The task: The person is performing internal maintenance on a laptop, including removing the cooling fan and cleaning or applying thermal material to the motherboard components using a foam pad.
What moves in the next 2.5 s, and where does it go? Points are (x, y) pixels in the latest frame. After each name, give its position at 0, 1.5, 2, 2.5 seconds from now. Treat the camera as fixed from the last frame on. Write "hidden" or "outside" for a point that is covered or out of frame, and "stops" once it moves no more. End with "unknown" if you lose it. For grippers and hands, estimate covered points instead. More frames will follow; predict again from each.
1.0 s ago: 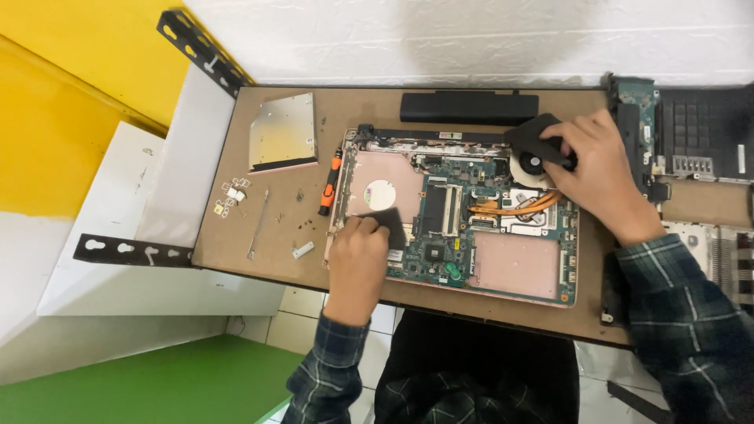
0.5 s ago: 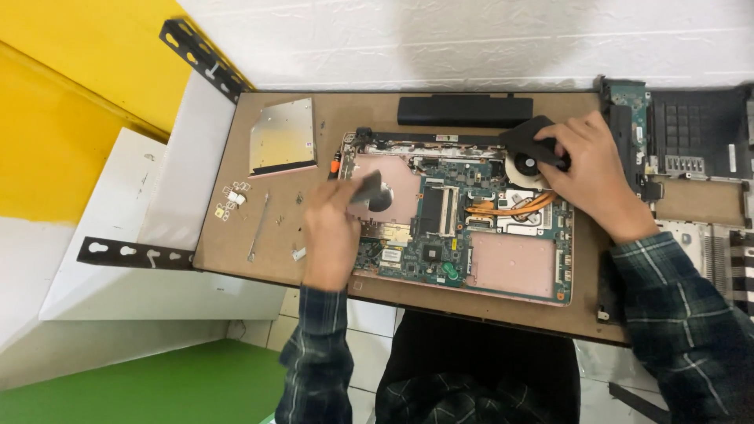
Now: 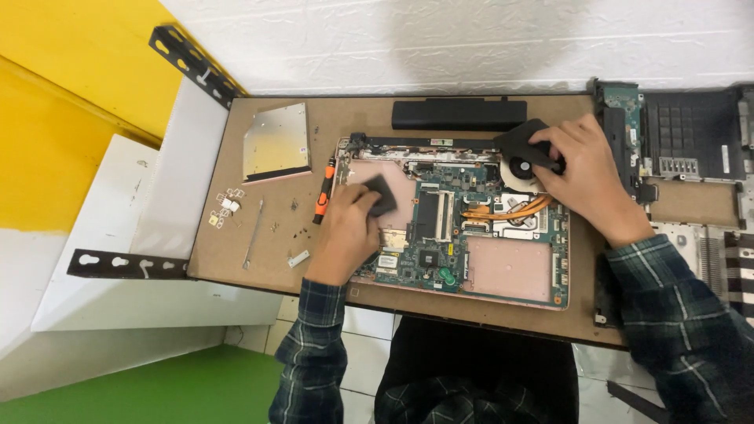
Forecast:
dark grey foam pad: (377, 196) (376, 212) (371, 193) (371, 194)

